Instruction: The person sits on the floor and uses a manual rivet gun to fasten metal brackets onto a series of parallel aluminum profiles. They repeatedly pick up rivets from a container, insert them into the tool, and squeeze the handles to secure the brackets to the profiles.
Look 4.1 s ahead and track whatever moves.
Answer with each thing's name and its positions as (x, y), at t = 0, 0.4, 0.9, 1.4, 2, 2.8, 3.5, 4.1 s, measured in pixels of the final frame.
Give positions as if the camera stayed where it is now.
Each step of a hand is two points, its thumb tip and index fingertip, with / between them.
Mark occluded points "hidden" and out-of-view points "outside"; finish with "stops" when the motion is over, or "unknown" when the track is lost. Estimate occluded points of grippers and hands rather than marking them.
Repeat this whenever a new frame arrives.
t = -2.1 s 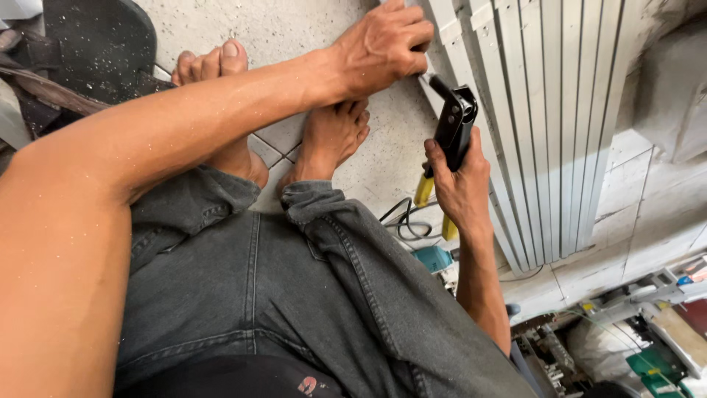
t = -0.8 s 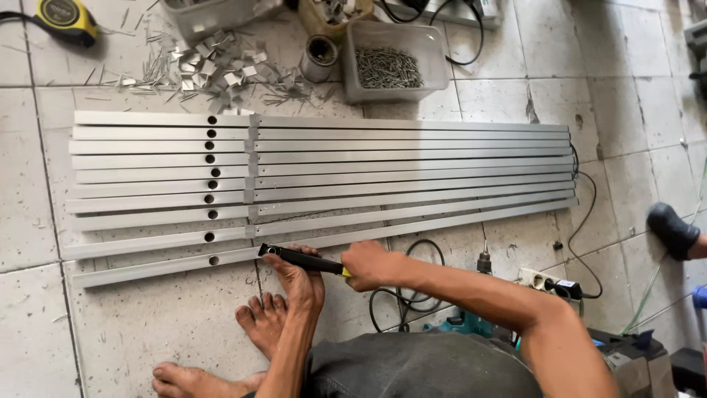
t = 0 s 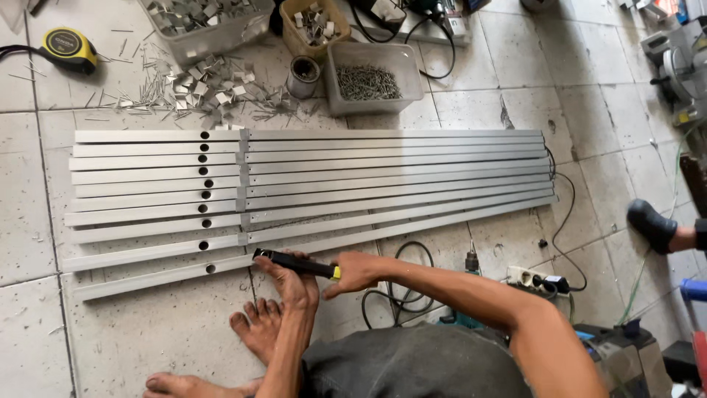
black rivet gun with yellow handles: (306, 266) (305, 264) (302, 263) (301, 261) (329, 264) (327, 257) (261, 277) (264, 290)
aluminum profile with bracket: (334, 242) (341, 241) (339, 237) (361, 234) stops
left hand: (256, 260)/(287, 252) (260, 257)/(288, 240) (255, 258)/(296, 239) (277, 237)/(306, 231) (342, 279)/(329, 265) (343, 271)/(326, 259) (288, 271)/(277, 277) (291, 281)/(283, 283)
right hand: (321, 297)/(337, 282) (339, 286)/(341, 273) (326, 287)/(335, 281) (307, 300)/(330, 307) (363, 77)/(361, 74) (363, 58)/(365, 56) (309, 263)/(312, 263) (304, 277)/(300, 273)

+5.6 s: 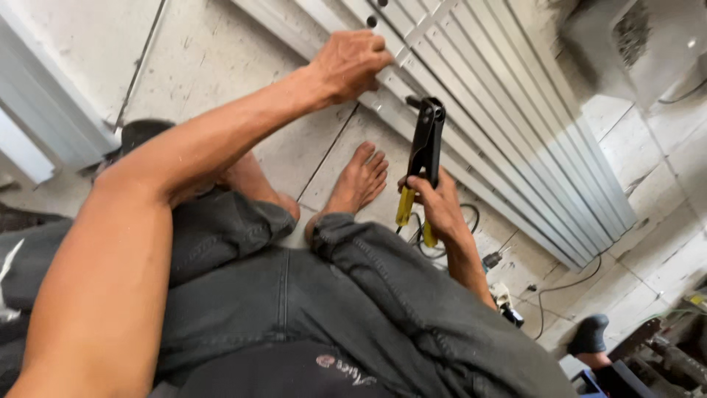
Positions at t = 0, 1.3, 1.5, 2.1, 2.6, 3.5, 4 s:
black rivet gun with yellow handles: (424, 157) (421, 133) (423, 131) (431, 118) (423, 125) (427, 134) (415, 140)
aluminum profile with bracket: (458, 158) (455, 142) (458, 140) (408, 106) (452, 131) (448, 141) (448, 141)
left hand: (378, 86)/(386, 62) (368, 70)/(393, 62) (366, 70)/(394, 58) (363, 71)/(401, 44) (363, 70)/(397, 51) (413, 89)/(425, 123) (418, 93)/(424, 121)
right hand: (410, 179)/(410, 173) (412, 154)/(414, 157) (415, 153)/(415, 154) (433, 147)/(437, 144) (416, 153)/(418, 151) (421, 164)/(426, 178) (397, 185)/(410, 189)

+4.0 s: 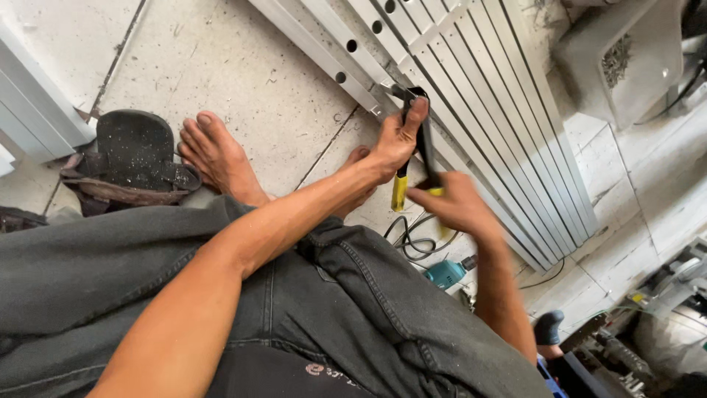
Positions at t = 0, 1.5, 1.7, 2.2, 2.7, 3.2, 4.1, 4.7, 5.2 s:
black rivet gun with yellow handles: (418, 149) (481, 124) (524, 107) (446, 149) (433, 142) (430, 143) (378, 163) (483, 183) (453, 152)
aluminum profile with bracket: (456, 132) (456, 132) (456, 132) (456, 132) (456, 132) (456, 132) (456, 132) (456, 132) (425, 103)
small silver rivet: hidden hidden hidden hidden hidden hidden hidden (490, 103) (438, 89)
left hand: (424, 103)/(425, 130) (514, 144)/(497, 132) (531, 141)/(514, 125) (448, 177)/(434, 155) (439, 171)/(422, 153) (438, 169)/(430, 142) (415, 189)/(412, 177) (500, 199)/(480, 167) (410, 53)/(390, 55)
right hand: (399, 195)/(408, 198) (458, 178)/(445, 188) (657, 74)/(646, 73) (605, 67)/(607, 58) (604, 69)/(607, 58) (591, 129)/(594, 121) (484, 211)/(480, 195) (434, 232)/(432, 188) (429, 192)/(421, 169)

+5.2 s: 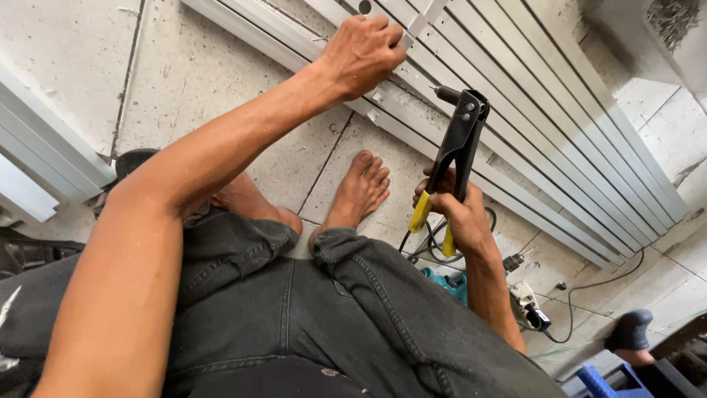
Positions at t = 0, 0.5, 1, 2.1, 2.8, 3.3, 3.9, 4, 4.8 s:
black rivet gun with yellow handles: (456, 153) (454, 138) (442, 130) (438, 120) (448, 122) (451, 126) (447, 129) (460, 121) (528, 128)
aluminum profile with bracket: (433, 97) (436, 99) (469, 132) (476, 145) (476, 145) (476, 145) (476, 145) (480, 152) (484, 133)
small silver rivet: (431, 86) (424, 69) hidden hidden hidden hidden hidden hidden hidden
left hand: (402, 50)/(380, 57) (390, 49)/(387, 62) (380, 56)/(400, 56) (438, 78)/(434, 111) (426, 77)/(447, 104) (433, 80)/(459, 111) (434, 84)/(448, 99) (435, 83)/(447, 87) (533, 163)/(521, 153)
right hand: (433, 199)/(425, 174) (437, 175)/(431, 163) (428, 166)/(427, 164) (430, 150)/(441, 157) (442, 164)/(463, 173) (438, 162)/(455, 177) (435, 179)/(449, 182) (443, 165)/(454, 181) unknown

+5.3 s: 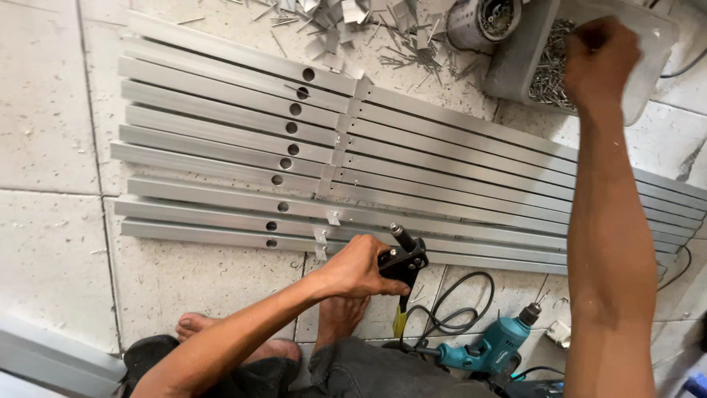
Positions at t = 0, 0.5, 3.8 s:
black rivet gun with yellow handles: (395, 269) (372, 282) (377, 214)
left hand: (406, 292)/(381, 279) (392, 301)/(374, 283) unknown
right hand: (577, 38)/(578, 31) (445, 321)/(440, 324) (382, 248)/(399, 250)

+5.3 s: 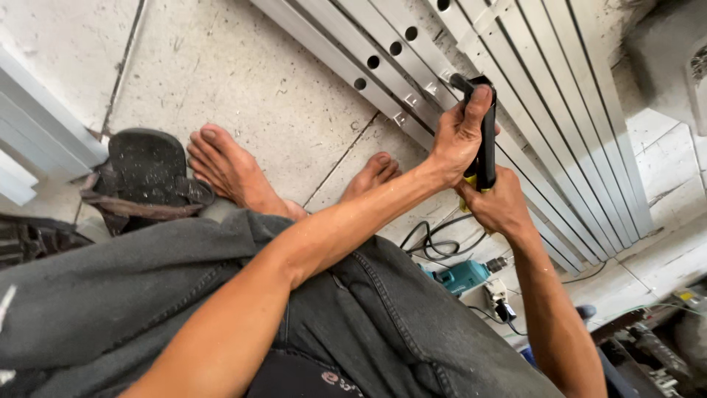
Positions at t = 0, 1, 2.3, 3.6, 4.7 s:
black rivet gun with yellow handles: (484, 138) (504, 142) (496, 145) (522, 220) (497, 124)
small silver rivet: hidden hidden hidden (566, 121) (484, 39)
left hand: (489, 87)/(495, 120) (514, 139)/(508, 141) (490, 176)/(489, 149) (569, 246)/(532, 210) unknown
right hand: (452, 181)/(466, 186) (464, 175)/(470, 192) outside (431, 241)/(448, 201) (472, 156)/(467, 150)

